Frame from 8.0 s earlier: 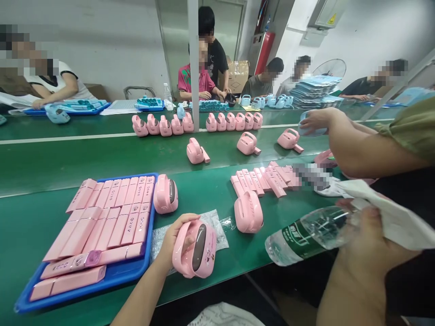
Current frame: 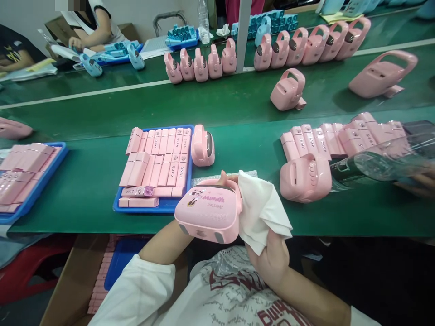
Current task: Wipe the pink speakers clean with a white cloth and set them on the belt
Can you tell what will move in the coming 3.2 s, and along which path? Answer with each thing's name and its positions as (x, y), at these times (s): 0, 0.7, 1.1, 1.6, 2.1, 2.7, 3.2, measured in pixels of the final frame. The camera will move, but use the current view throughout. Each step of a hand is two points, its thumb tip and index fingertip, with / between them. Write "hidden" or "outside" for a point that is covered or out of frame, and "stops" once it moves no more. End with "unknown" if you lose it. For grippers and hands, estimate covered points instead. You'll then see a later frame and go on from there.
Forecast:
pink speaker with handle: (208, 212) (237, 206) (233, 206) (220, 140) (188, 107) (181, 99) (197, 94)
white cloth: (262, 211) (264, 211) (265, 211) (232, 209) (211, 182) stops
left hand: (228, 172)/(234, 186) (238, 164)/(239, 170) (237, 156)/(239, 164) (233, 84)/(216, 92) unknown

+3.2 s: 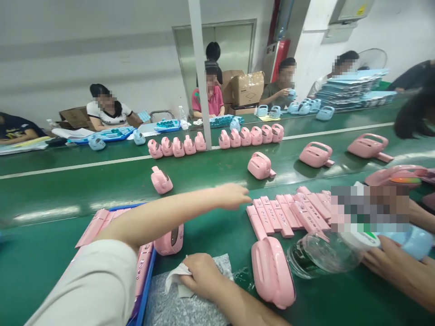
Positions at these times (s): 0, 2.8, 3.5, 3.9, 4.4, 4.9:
pink speaker with handle: (170, 240) (168, 236) (183, 242) (183, 253) (185, 260) (185, 268)
white cloth: (178, 280) (198, 251) (184, 260) (188, 250) (212, 235) (209, 242)
left hand: (237, 204)/(248, 204) (184, 244)/(189, 222) (176, 233)/(174, 222) (179, 236)/(175, 224) (160, 258)/(160, 235) (155, 255)/(161, 234)
right hand: (180, 279)/(184, 277) (200, 233)/(196, 237) (185, 277)/(177, 255) (192, 265)/(182, 253) (213, 237)/(204, 234) (210, 245)/(201, 236)

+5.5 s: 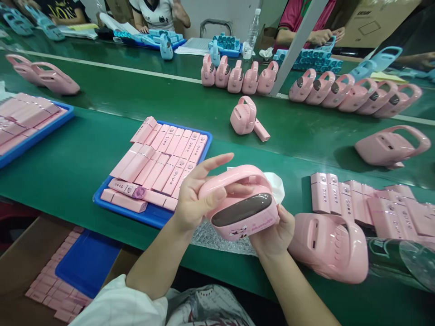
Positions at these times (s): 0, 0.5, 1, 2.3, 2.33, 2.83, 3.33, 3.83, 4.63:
pink speaker with handle: (241, 204) (240, 209) (239, 200) (228, 188) (227, 187) (245, 204) (238, 210) (235, 177) (249, 191)
white cloth: (273, 187) (275, 185) (276, 183) (250, 191) (242, 198) (289, 190) (278, 196) (254, 207) (263, 199)
left hand: (232, 188)/(230, 156) (233, 200)/(228, 160) (226, 167)/(225, 158) (221, 173)/(229, 157) (221, 176)/(229, 158) (205, 190)/(214, 152) (198, 171)/(207, 148) (210, 157)/(221, 149) (253, 208)/(236, 151)

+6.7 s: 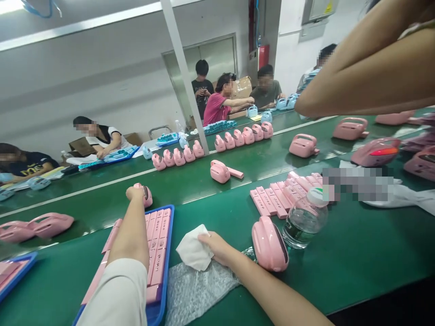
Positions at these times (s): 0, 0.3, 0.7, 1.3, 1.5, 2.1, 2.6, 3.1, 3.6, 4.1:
white cloth: (194, 248) (194, 247) (194, 250) (196, 258) (193, 259) (198, 248) (362, 186) (319, 158) (231, 217) (222, 231)
clear plastic bottle with green label: (304, 221) (304, 221) (304, 221) (304, 221) (304, 221) (304, 221) (304, 221) (289, 186) (170, 207) (174, 213)
pink stick-shaped microphone: (259, 203) (259, 203) (259, 203) (236, 208) (196, 196) (162, 198) stops
left hand: (149, 180)/(145, 180) (146, 184)/(140, 184) (219, 189)/(226, 182) (239, 206)/(240, 200) (204, 195)/(204, 188) (191, 194)/(194, 191) (318, 243)/(305, 203) (299, 205)/(289, 170) (188, 214)/(199, 205) (198, 220)/(201, 219)
right hand: (195, 237)/(194, 241) (195, 237)/(192, 241) (191, 239)/(191, 244) (193, 245)/(190, 245) (191, 244)/(190, 251) (203, 245)/(198, 236) (355, 194)/(348, 188) (324, 183)/(307, 166) (230, 219)/(226, 209) (227, 228)/(222, 222)

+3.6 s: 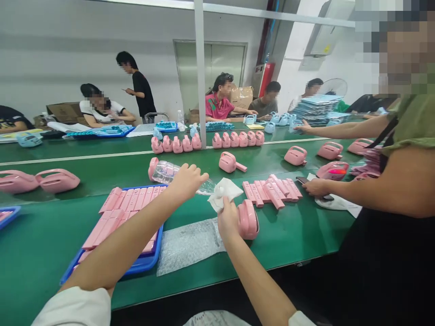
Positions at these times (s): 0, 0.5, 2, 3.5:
pink speaker with handle: (248, 220) (248, 220) (248, 220) (212, 208)
white cloth: (225, 194) (214, 206) (258, 185) (224, 185)
clear plastic bottle with green label: (180, 177) (181, 182) (223, 174) (224, 167)
left hand: (192, 185)/(202, 181) (198, 192)/(200, 193) (231, 178)/(222, 166) (195, 194)/(194, 188)
right hand: (224, 194)/(221, 188) (218, 204)/(215, 199) (272, 182)/(266, 176) (234, 187)/(228, 183)

